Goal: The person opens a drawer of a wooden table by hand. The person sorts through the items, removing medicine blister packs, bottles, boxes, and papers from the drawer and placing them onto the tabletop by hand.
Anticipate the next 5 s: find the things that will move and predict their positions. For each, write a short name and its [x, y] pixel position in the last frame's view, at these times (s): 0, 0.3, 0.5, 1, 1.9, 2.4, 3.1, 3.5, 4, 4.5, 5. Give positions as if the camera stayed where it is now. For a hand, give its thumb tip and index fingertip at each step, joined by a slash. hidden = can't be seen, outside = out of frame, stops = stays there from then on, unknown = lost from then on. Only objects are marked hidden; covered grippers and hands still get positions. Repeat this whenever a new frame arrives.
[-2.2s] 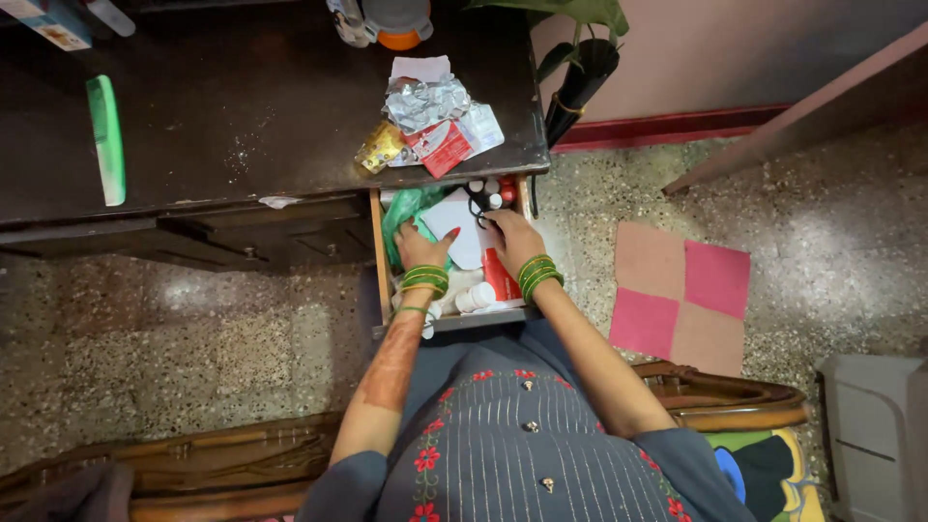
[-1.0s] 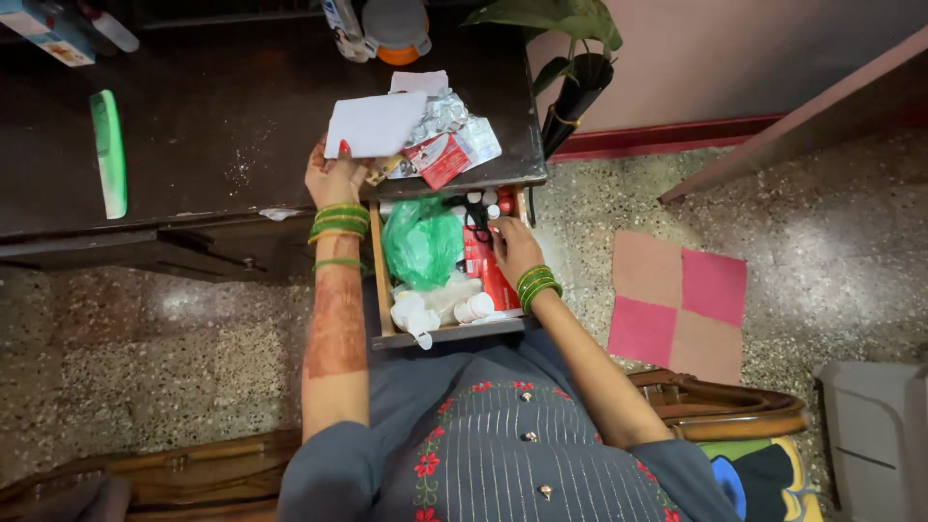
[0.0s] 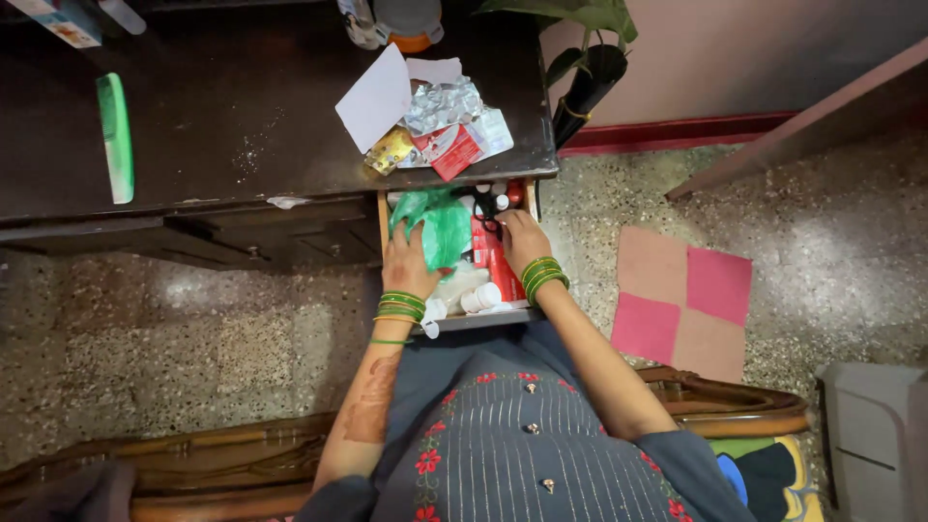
green plastic bag: [436, 228] [431, 225] [432, 225] [435, 221] [472, 237] [391, 135] [299, 107] [293, 93] [303, 90] stops
white pill bottle: [481, 297] [481, 297] [481, 297] [481, 297] [481, 297] [481, 297] [481, 297] [481, 297] [481, 297] [467, 291] [472, 278]
left hand: [448, 271]/[420, 221] [448, 264]/[419, 232] [428, 250]/[424, 239] [468, 258]/[465, 243] [440, 248]/[434, 223] [388, 165]/[362, 146] [324, 138]/[299, 140] [315, 137]/[284, 126] [392, 218]/[380, 206] [476, 306]/[469, 271] [480, 292]/[470, 266]
right hand: [506, 229]/[499, 218] [504, 231]/[498, 222] [504, 233]/[497, 223] [487, 243]/[490, 203] [496, 242]/[498, 209] [485, 235]/[504, 209] [506, 223]/[503, 212] [507, 233]/[505, 224] [491, 232]/[488, 225] [491, 265]/[484, 247] [490, 248]/[497, 233]

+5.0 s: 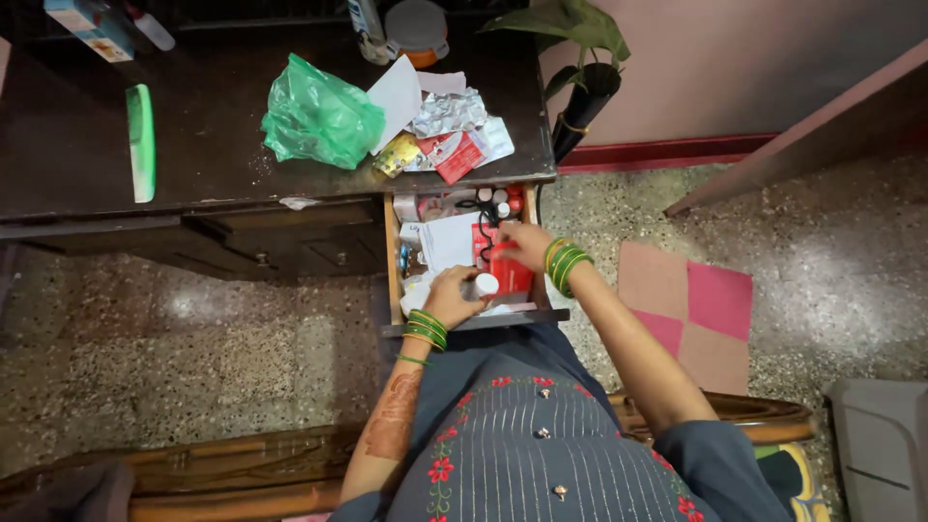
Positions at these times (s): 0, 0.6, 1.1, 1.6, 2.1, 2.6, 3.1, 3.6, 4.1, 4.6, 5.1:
white pill bottle: [481, 286] [457, 266] [461, 261] [457, 257] [453, 251] [528, 142] [523, 128] stops
red packet: [510, 270] [502, 172] [503, 85] stops
red and white sachet: [483, 244] [483, 244] [483, 244] [483, 244] [483, 244] [483, 244] [483, 244] [483, 244] [483, 251] [446, 232] [464, 223]
left hand: [489, 299]/[478, 274] [468, 277]/[459, 260] [473, 278]/[461, 260] [469, 275]/[457, 253] [456, 272]/[439, 251] [454, 271]/[448, 262] [442, 263]/[441, 256] [447, 269]/[443, 259] [482, 259]/[457, 240] [423, 245]/[427, 235] [428, 238]/[429, 237]
right hand: [497, 256]/[504, 240] [524, 162]/[523, 159] [523, 112]/[533, 106] [509, 160]/[515, 143] [464, 270]/[453, 238] [518, 156]/[535, 133] [534, 178]/[542, 161] [491, 264]/[485, 249] [502, 243]/[496, 236] [505, 241]/[496, 227] [501, 243]/[494, 225]

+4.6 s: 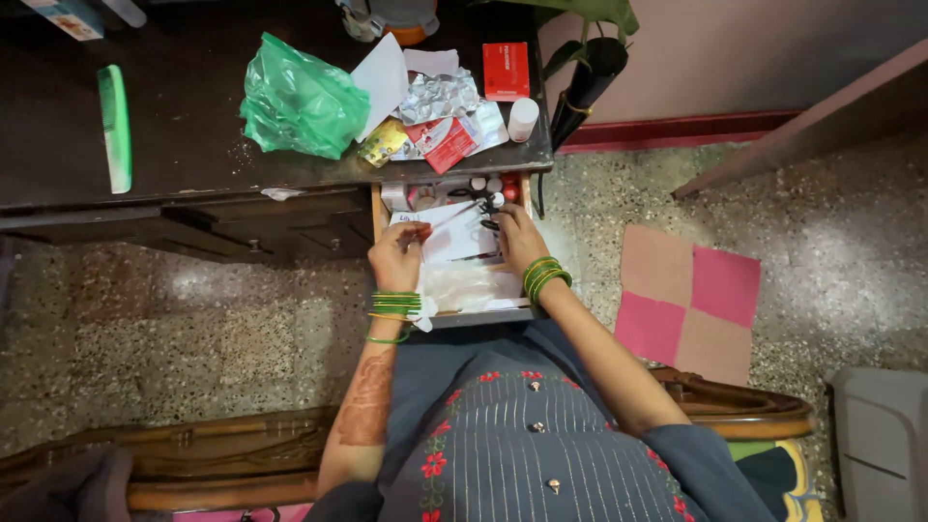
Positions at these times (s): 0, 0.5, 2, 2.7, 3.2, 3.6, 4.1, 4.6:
red and white sachet: [442, 225] [461, 219] [463, 29] stops
folded white printed paper: [457, 238] [457, 238] [457, 238] [449, 230] [420, 152] [414, 13] outside outside
black cord: [487, 213] hidden [485, 212] [510, 237] [497, 225] [504, 221] [504, 222] [483, 220]
left hand: [420, 236]/[424, 226] [424, 230]/[425, 229] [436, 227]/[407, 217] [426, 263]/[429, 258] [399, 183]/[388, 182] [388, 52]/[374, 45] [370, 9]/outside [416, 175]/[430, 158]
right hand: [505, 232]/[496, 217] [500, 234]/[494, 216] [499, 229]/[495, 220] [495, 232]/[491, 215] [495, 224]/[488, 212] [499, 224]/[492, 212] [495, 227]/[491, 214] [491, 241]/[498, 236]

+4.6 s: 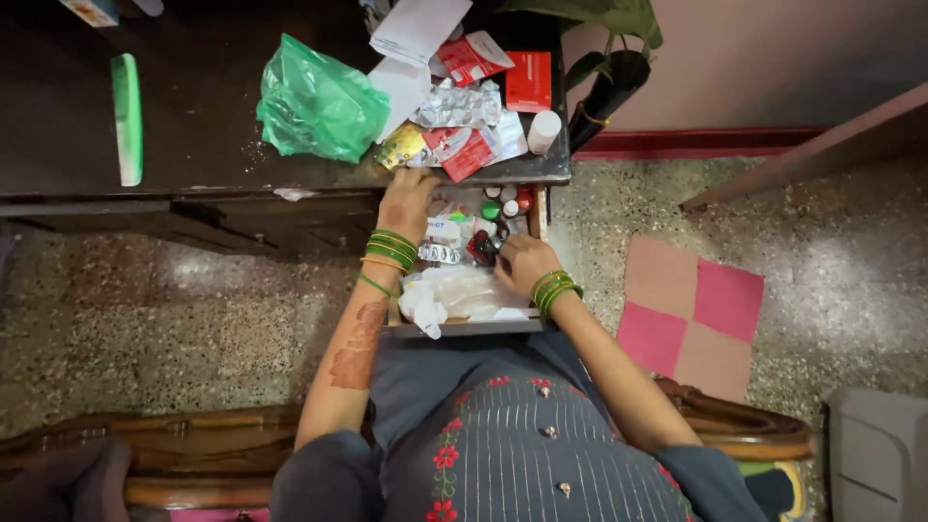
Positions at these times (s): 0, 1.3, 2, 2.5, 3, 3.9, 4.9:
white medicine box: [442, 231] [464, 195] [515, 183] [563, 83] [545, 75] stops
small green-capped bottle: [455, 218] [455, 218] [455, 218] [455, 218] [455, 218] hidden [553, 154]
left hand: [426, 199]/[439, 182] [474, 228]/[459, 197] [486, 228]/[475, 202] [473, 249]/[475, 232] [453, 250]/[450, 233] [460, 243]/[462, 230] [463, 230]/[457, 225]
right hand: [500, 264]/[508, 259] [498, 261]/[501, 252] [507, 211]/[524, 181] [555, 129]/[569, 104] [564, 129]/[562, 94] [518, 228]/[510, 214] [545, 175]/[559, 157]

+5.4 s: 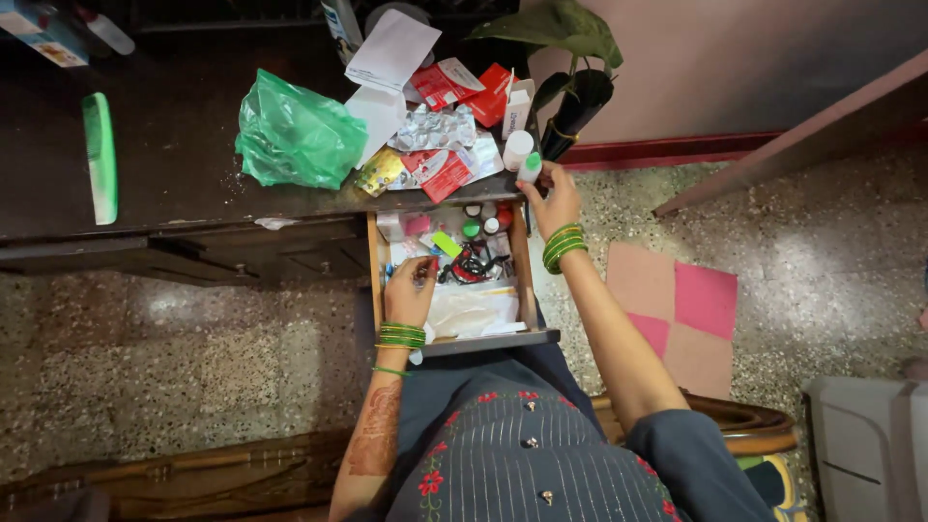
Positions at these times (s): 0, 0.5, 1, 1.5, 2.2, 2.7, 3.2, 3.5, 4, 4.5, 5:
translucent plastic pouch: [470, 309] [470, 309] [467, 315] [424, 250] [389, 247] [427, 241] [445, 242] [479, 271] stops
white sheet face mask: [423, 339] [423, 339] [423, 339] [423, 339] [421, 320] [462, 273] [467, 264] [469, 265] [463, 266] [463, 283] [463, 275]
left hand: [435, 267]/[431, 258] [456, 312]/[442, 275] [450, 305]/[443, 294] [403, 258]/[397, 253] [378, 260]/[347, 238] [418, 275]/[420, 257] [458, 277]/[448, 274] [435, 268]/[435, 280] [431, 275]/[412, 258] [427, 262]/[428, 253] [452, 277]/[433, 258]
right hand: [520, 184]/[539, 166] [522, 197]/[558, 165] [507, 244]/[508, 231] [491, 266]/[489, 253] [452, 312]/[436, 302] [485, 258]/[484, 246] [502, 239]/[506, 228] [525, 223]/[523, 217] [478, 255]/[486, 244] [513, 264]/[492, 257] [520, 273]/[478, 239]

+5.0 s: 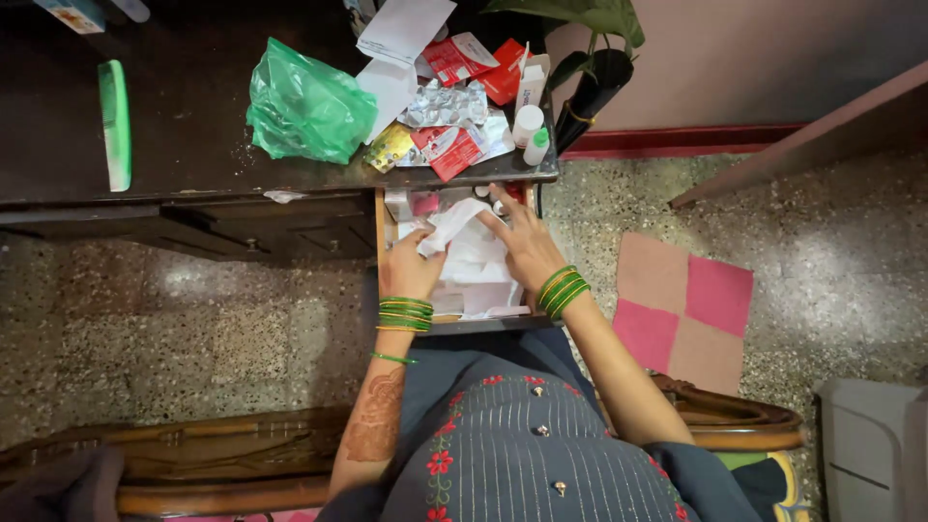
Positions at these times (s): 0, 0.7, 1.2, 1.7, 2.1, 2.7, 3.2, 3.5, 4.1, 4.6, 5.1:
translucent plastic pouch: [475, 233] [475, 233] [475, 233] [475, 233] [475, 233] [475, 233] [475, 233] [475, 233] [475, 233] [475, 233] [475, 157]
white sheet face mask: [464, 244] [448, 243] [470, 247] [467, 247] [461, 242] [438, 232] [421, 223] [409, 229] [430, 154] [393, 57] [397, 60]
left hand: [448, 250]/[429, 230] [420, 240]/[420, 228] [449, 260]/[422, 233] [437, 268]/[422, 239] [433, 260]/[435, 230] [416, 249]/[423, 244] [396, 246]/[405, 244] [379, 247]/[392, 247] [378, 195]/[397, 181] [462, 259]/[441, 215] [442, 212]/[434, 197]
right hand: [518, 247]/[476, 211] [483, 238]/[487, 206] [513, 224]/[521, 210] [507, 235]/[485, 206] [500, 243]/[492, 211] [473, 261]/[468, 233] [486, 167]/[488, 161] [468, 92]/[468, 61] [453, 164]/[461, 131] [443, 102]/[473, 43] [493, 207]/[494, 183]

